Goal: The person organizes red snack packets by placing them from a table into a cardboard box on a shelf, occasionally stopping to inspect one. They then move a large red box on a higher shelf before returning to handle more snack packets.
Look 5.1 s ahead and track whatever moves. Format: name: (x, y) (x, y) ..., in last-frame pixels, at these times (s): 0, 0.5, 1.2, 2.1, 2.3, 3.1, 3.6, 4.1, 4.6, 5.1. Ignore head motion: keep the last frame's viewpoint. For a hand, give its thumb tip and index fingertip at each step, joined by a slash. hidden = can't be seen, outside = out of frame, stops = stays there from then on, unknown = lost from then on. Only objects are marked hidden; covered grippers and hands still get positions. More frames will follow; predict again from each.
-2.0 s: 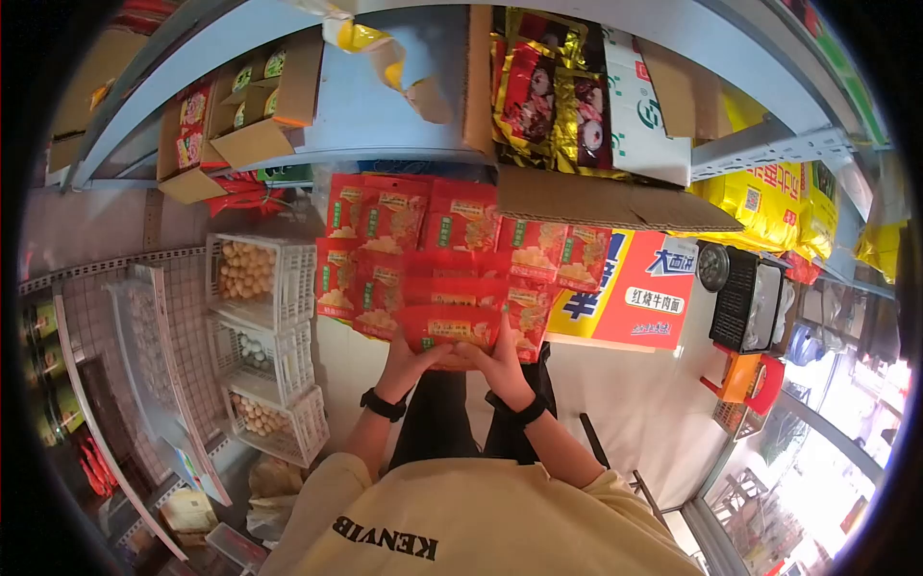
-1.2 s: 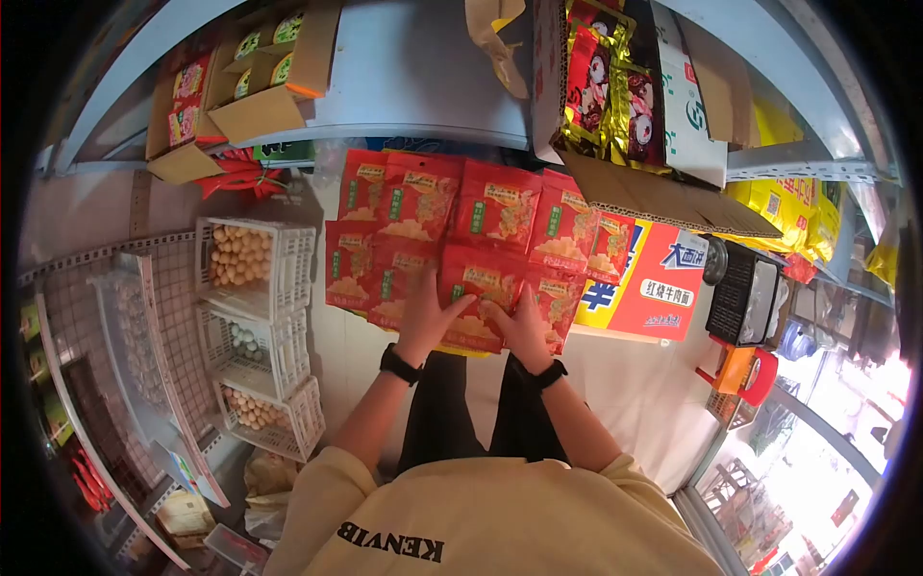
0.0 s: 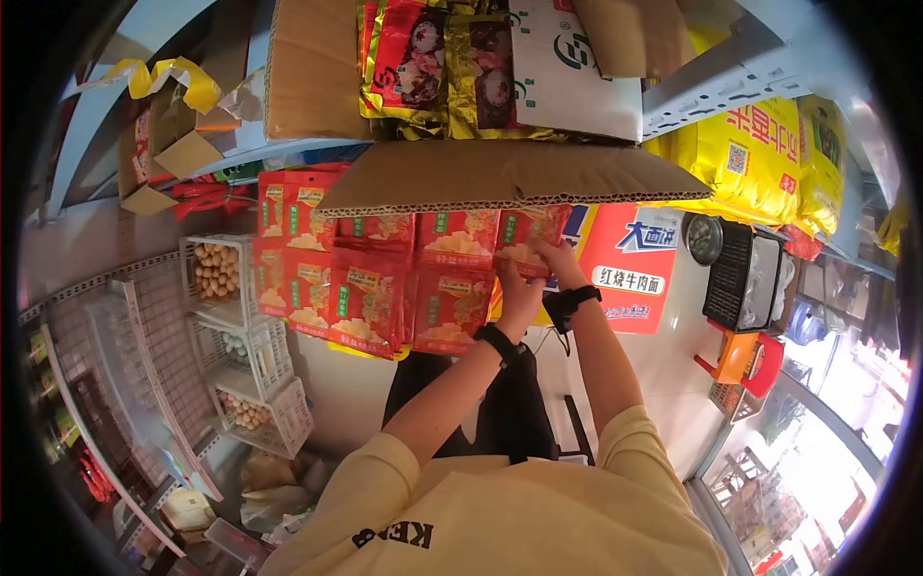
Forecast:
stack of red snack packets: (529, 238) (545, 295) (444, 291) (449, 301) stops
red snack packet: hidden (528, 227) (528, 227) (539, 237) (568, 287) (299, 288) (315, 272) (306, 295) (306, 286) (306, 286)
left hand: (540, 279)/(513, 255) (516, 343)/(487, 304) (455, 359)/(450, 308) (467, 372)/(438, 317) (452, 395)/(417, 339) (286, 291)/(300, 281) (313, 275)/(325, 270) (291, 296)/(297, 277) (216, 371)/(204, 336) (154, 397)/(143, 368)
right hand: (533, 239)/(535, 241) (555, 323)/(553, 311) (452, 317)/(484, 295) (542, 246)/(543, 238) (577, 308)/(576, 290) (291, 395)/(306, 377) (361, 520)/(375, 508) (348, 520)/(360, 506) (386, 564)/(388, 551) (311, 534)/(310, 517)

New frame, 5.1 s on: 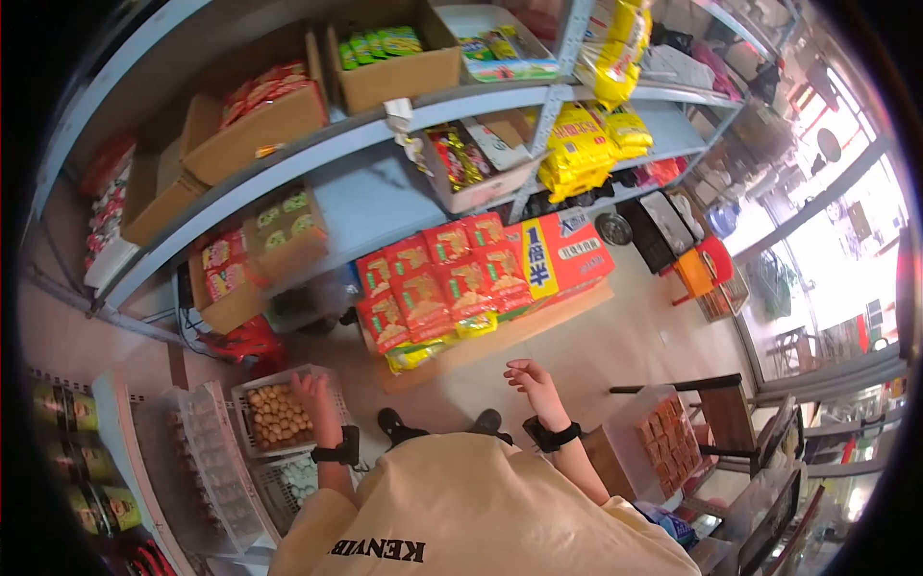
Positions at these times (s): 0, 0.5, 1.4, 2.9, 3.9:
red snack packet: hidden (272, 85) (272, 85) (249, 85) (403, 355)
left hand: (320, 377)/(296, 370) (227, 364)/(225, 350) (177, 245)/(178, 224) (189, 94)/(208, 78) (372, 344)/(390, 348)
right hand: (517, 373)/(509, 366) (371, 340)/(367, 337) (243, 226)/(238, 213) (206, 70)/(210, 78) (418, 383)/(418, 370)

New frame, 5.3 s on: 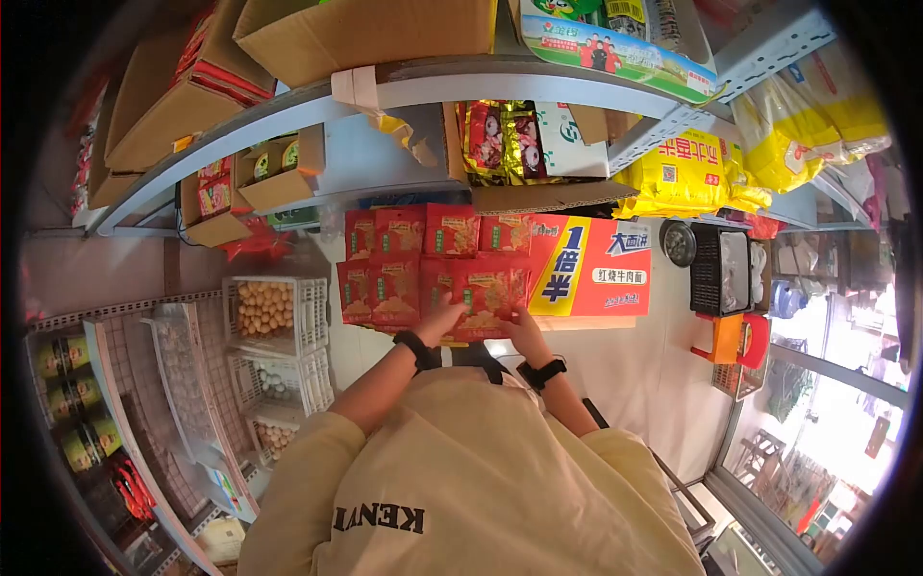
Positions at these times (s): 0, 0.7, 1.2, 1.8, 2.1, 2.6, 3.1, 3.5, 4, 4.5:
red snack packet: (482, 295) (446, 288) (454, 287) stops
left hand: (467, 304)/(464, 294) (428, 298)/(421, 286) (355, 333)/(362, 322) (232, 486)/(229, 470) (243, 546)/(238, 532) outside/(216, 572) unknown
right hand: (498, 320)/(504, 306) (460, 313)/(472, 298) (489, 328)/(490, 314) (259, 466)/(250, 455) (230, 494)/(230, 489) (161, 542)/(157, 539) unknown

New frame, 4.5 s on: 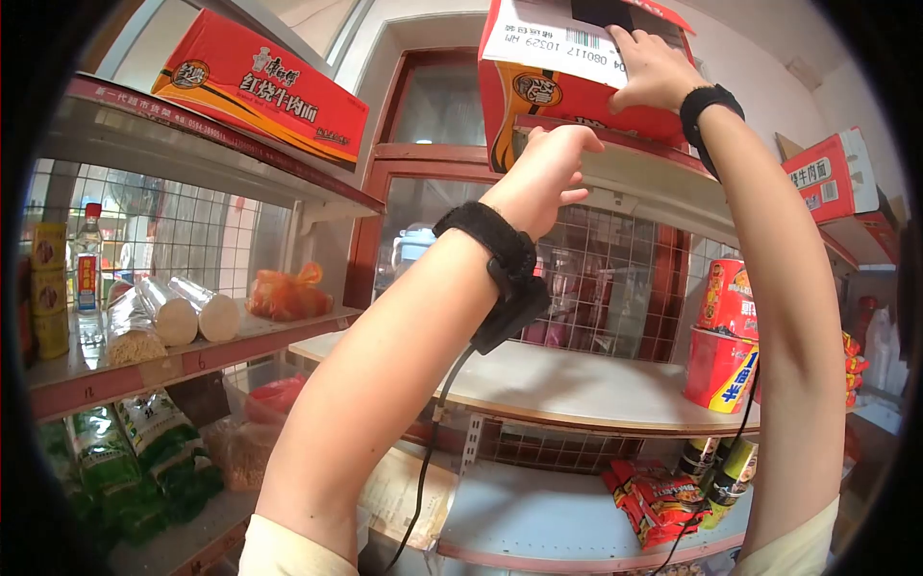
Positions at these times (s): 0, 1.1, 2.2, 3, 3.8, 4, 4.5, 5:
large red and white noodle box: (580, 79) (728, 84) hidden hidden hidden hidden hidden hidden
left hand: (597, 142)/(574, 142) (588, 65)/(636, 111) unknown

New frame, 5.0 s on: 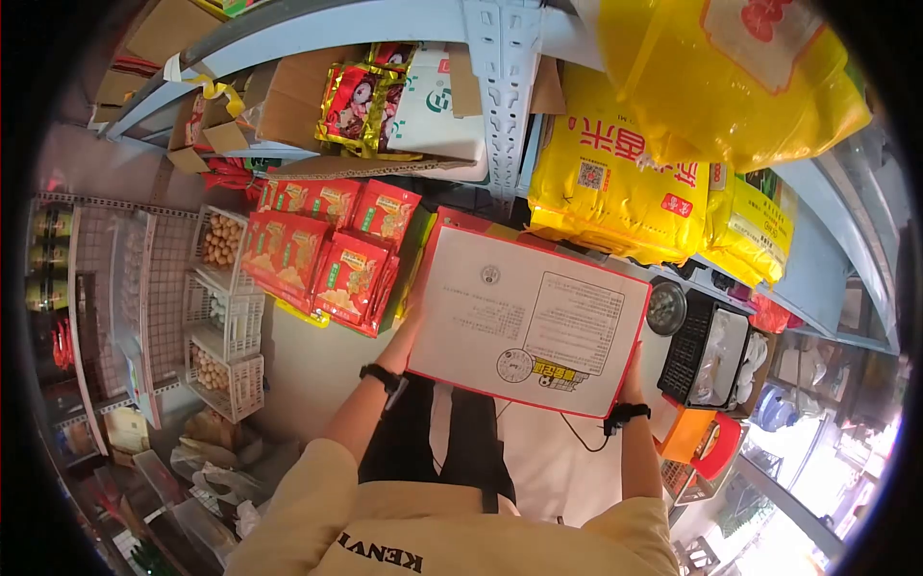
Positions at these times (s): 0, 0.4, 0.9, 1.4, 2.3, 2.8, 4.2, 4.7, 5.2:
large red and white noodle box: (525, 317) (507, 302) (494, 295) (480, 302) stops
left hand: (420, 305)/(437, 301) (408, 340)/(416, 340) (402, 332)/(392, 325) (353, 380)/(321, 355) (165, 433)/(173, 424) (148, 399)/(145, 389) unknown
right hand: (640, 341)/(612, 335) (595, 344)/(591, 332) (586, 325)/(582, 314) (542, 410)/(592, 390) (235, 396)/(240, 397) (211, 330)/(209, 319) unknown

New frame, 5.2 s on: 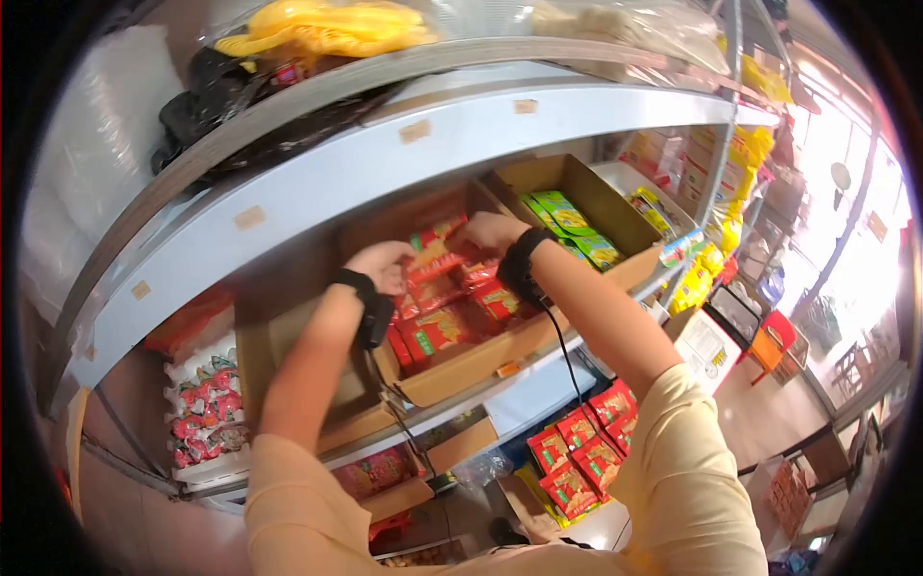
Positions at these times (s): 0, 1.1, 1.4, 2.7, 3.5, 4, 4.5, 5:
red snack packet: (601, 464) (601, 464) (601, 464) (601, 464) (601, 464) (601, 464) (601, 464) (612, 444)
red snack packet: (438, 248) (774, 491) (771, 471) (722, 335) (703, 327) stops
left hand: (412, 253)/(411, 260) (777, 502)/(776, 497) (773, 476)/(773, 474) (737, 325)/(729, 327) (709, 438)/(701, 443) (694, 480)/(687, 480) (659, 463)/(646, 464) (643, 450)/(626, 456)
right hand: (453, 246)/(460, 256) (796, 510)/(792, 503) (796, 488)/(792, 484) (738, 335)/(733, 333) (729, 341)/(726, 321) (720, 385)/(716, 375) (674, 433)/(671, 436) (645, 436)/(644, 438)

